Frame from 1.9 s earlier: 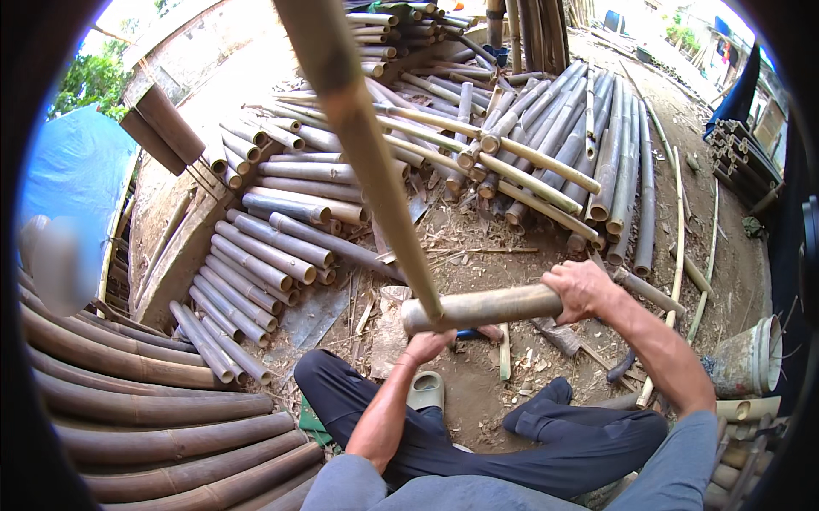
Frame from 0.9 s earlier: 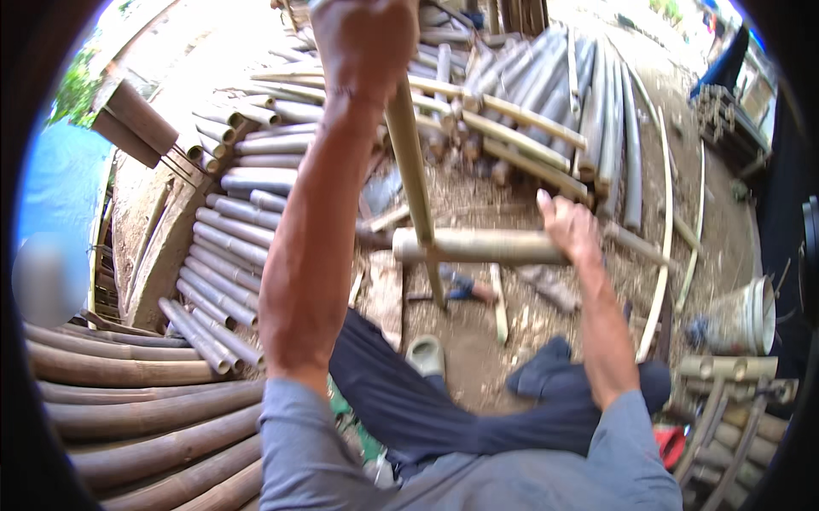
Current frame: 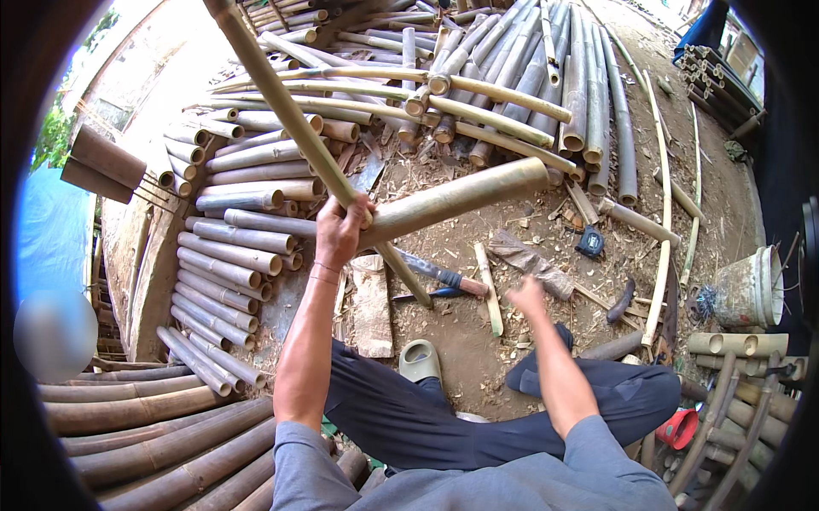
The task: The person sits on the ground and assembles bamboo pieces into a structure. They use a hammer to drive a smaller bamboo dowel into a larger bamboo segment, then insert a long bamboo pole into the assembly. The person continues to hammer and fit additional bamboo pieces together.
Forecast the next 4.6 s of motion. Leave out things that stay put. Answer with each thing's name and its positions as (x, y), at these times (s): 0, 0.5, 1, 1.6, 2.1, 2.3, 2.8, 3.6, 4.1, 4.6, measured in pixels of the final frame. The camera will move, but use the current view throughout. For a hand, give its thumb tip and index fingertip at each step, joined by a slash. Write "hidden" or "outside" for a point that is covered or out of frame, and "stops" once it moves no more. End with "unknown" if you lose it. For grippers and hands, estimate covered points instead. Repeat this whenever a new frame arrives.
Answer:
long green bamboo pole with thick crosspiece: (365, 227) (310, 273) (369, 317) (384, 322) (383, 323) (382, 324) (383, 323) (383, 324) (383, 326) (369, 317)
short pale bamboo stick: (489, 289) (490, 256) (416, 273) (448, 291) (450, 288) (449, 287) (452, 287) (453, 293) (444, 280) (422, 310)
left hand: (369, 197)/(366, 203) (295, 231)/(301, 251) (340, 286)/(353, 301) (352, 291)/(366, 312) (348, 292)/(366, 305) (349, 295)/(363, 308) (350, 294)/(365, 305) (350, 293)/(364, 305) (348, 298)/(362, 305) (360, 315)/(351, 308)
right hand: (506, 289)/(524, 277) (488, 287)/(483, 287) (431, 304)/(427, 292) (448, 321)/(445, 309) (450, 321)/(441, 311) (448, 324)/(444, 308) (445, 325)/(443, 306) (443, 325)/(443, 309) (440, 329)/(449, 310) (430, 358)/(434, 331)

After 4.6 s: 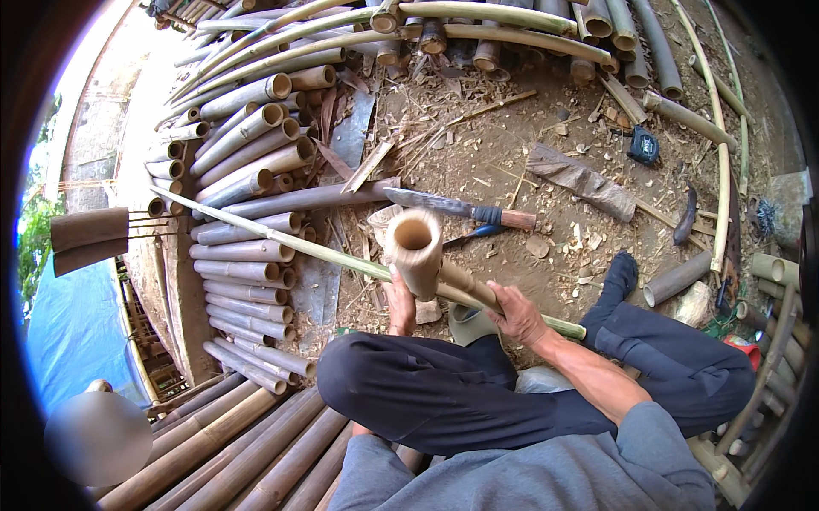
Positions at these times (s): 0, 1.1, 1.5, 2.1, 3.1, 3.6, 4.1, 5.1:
long green bamboo pole with thick crosspiece: (409, 275) (408, 285) (424, 286) (417, 283) (403, 275) (386, 268) (397, 274) (428, 281)
short pale bamboo stick: (466, 284) (453, 309) (473, 311) (468, 306) (472, 300) (493, 261) (485, 265) (494, 250)
left hand: (399, 271)/(389, 264) (442, 305)/(396, 281) (439, 297)/(395, 276) (442, 295)/(400, 275) (454, 295)/(419, 273) (463, 192)/(420, 180) (465, 209)/(427, 197) (468, 198)/(444, 184)
right hand: (487, 311)/(488, 281) (487, 318)/(484, 303) (527, 299)/(520, 269) (505, 320)/(505, 300) (512, 320)/(511, 298) (505, 322)/(508, 279) (508, 315)/(504, 299) (520, 305)/(519, 290)

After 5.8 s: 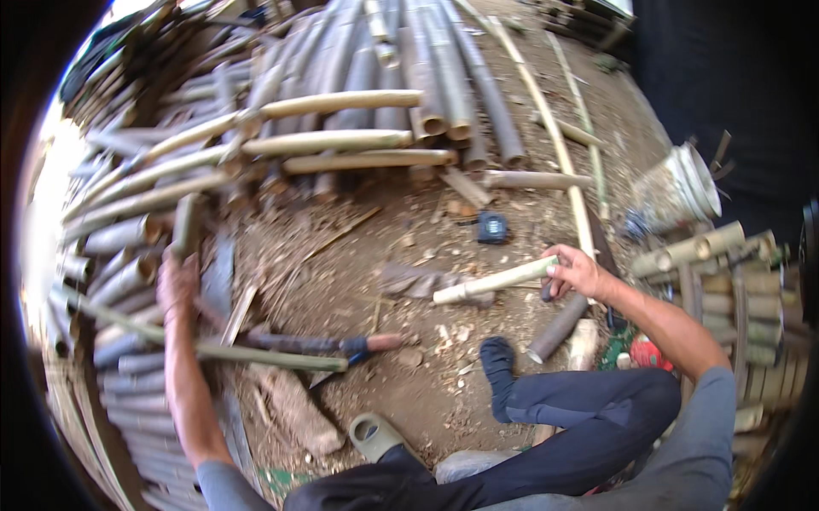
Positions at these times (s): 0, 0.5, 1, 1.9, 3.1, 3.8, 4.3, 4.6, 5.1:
long green bamboo pole with thick crosspiece: (192, 346) (206, 317) stops
short pale bamboo stick: (496, 280) (463, 292) (450, 292) (492, 310) (504, 328) (513, 310) (524, 292) (521, 293) (517, 296)
long yellow bamboo pole with brown crosspiece: (571, 181) (571, 181) (567, 192) (549, 264) (554, 259) stops
left hand: (180, 258)/(170, 250) (444, 315)/(449, 278) (454, 300)/(454, 294) (485, 291)/(487, 288) (497, 307)/(493, 308) (517, 298)/(503, 298) (533, 284)/(516, 277) (529, 282)/(512, 276) (525, 285)/(509, 276)
right hand: (545, 268)/(539, 260) (515, 294)/(502, 298) (567, 279)/(575, 274) (529, 363)/(532, 357) (553, 348)/(535, 358) (537, 360)/(533, 358) stops

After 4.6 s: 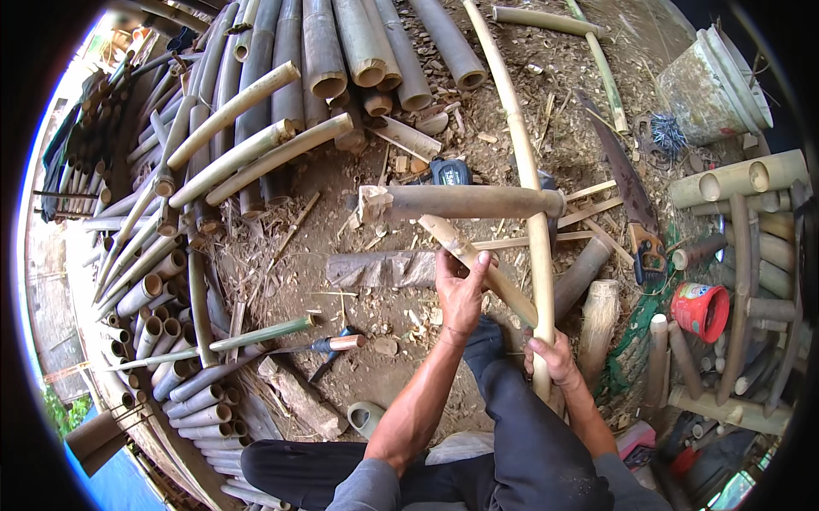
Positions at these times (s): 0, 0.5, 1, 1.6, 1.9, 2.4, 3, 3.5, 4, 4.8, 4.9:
short pale bamboo stick: (480, 268) (476, 272) (544, 277) (565, 244) (567, 248) (556, 254) (579, 254) (588, 252) (585, 246) (598, 240) (593, 237)
long yellow bamboo pole with brown crosspiece: (535, 203) (530, 208) (529, 210) (522, 206) (522, 204) (521, 202) (527, 204) (527, 200) (526, 193) (523, 172) (516, 175)
left hand: (485, 254)/(467, 244) (482, 258)/(464, 244) (566, 234)/(487, 172) (577, 233)/(543, 157) (576, 233)/(541, 157) (590, 203)/(569, 148) (618, 205)/(604, 157) (555, 197)/(535, 179) (563, 303)/(541, 293) (536, 283)/(560, 285) (530, 283)/(553, 283)
right hand: (531, 341)/(526, 334) (528, 345)/(523, 340) (541, 343)/(526, 342) (527, 332)/(542, 302) (526, 310)/(546, 301) (524, 308)/(538, 298) (547, 273)/(566, 238) (598, 216)/(619, 200) (602, 197)/(603, 189) (624, 191)/(612, 192) (621, 190)/(611, 188)

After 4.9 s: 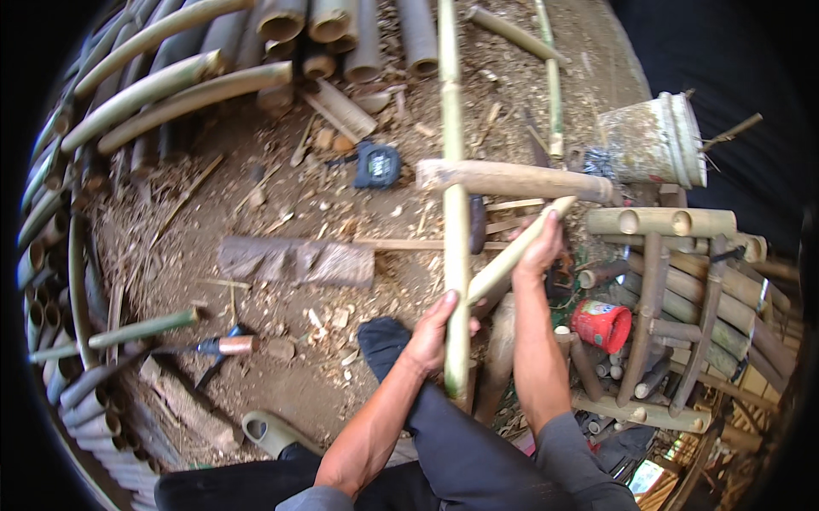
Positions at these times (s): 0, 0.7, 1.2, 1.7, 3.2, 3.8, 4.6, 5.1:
short pale bamboo stick: (518, 252) (473, 209) (459, 218) (440, 296) (433, 332) (453, 336) stops
long yellow bamboo pole with brown crosspiece: (454, 176) (446, 153) (422, 169) (430, 228) (426, 241) (430, 240) (431, 249) (431, 249)
left hand: (452, 291)/(474, 293) (451, 289)/(455, 305) (425, 300)/(424, 317) (422, 341)/(425, 348) (450, 292)/(438, 226) (457, 320)/(447, 254) (353, 305)/(340, 290) (333, 320)/(332, 307)
right hand: (557, 213)/(544, 208) (473, 158)/(521, 120) (483, 130)/(495, 103) (448, 241)/(475, 201) (433, 281)/(468, 241) (438, 327)/(507, 269) (548, 307)/(564, 292) (560, 205)/(566, 186)

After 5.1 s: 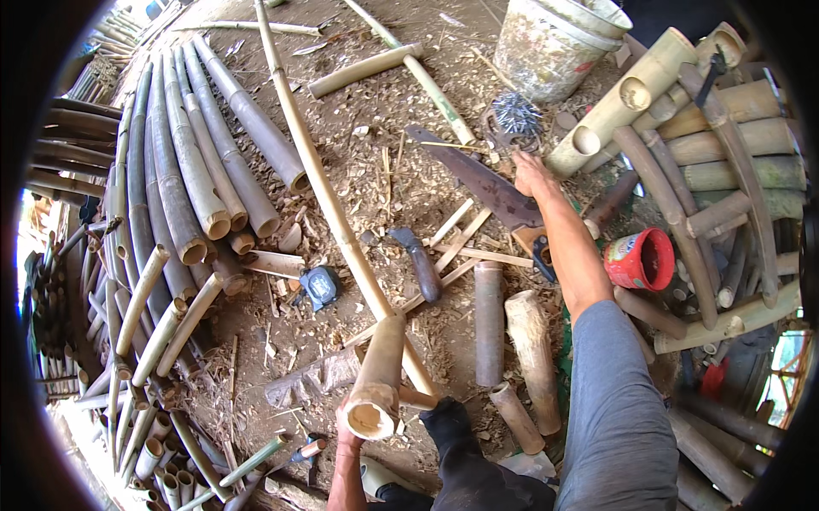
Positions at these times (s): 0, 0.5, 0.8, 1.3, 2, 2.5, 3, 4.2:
left hand: (369, 404)/(365, 394) (381, 408)/(375, 401) (381, 408)/(378, 399) (393, 415)/(383, 404) (405, 412)/(399, 407) (453, 421)/(458, 407) (338, 438)/(341, 440) (360, 424)/(356, 419)
right hand: (519, 175)/(514, 151) (508, 173)/(511, 163) (514, 163)/(528, 152) (541, 127)/(541, 129) (549, 95)/(552, 87) (482, 391)/(470, 352) (453, 426)/(444, 397) (569, 370)/(575, 349)

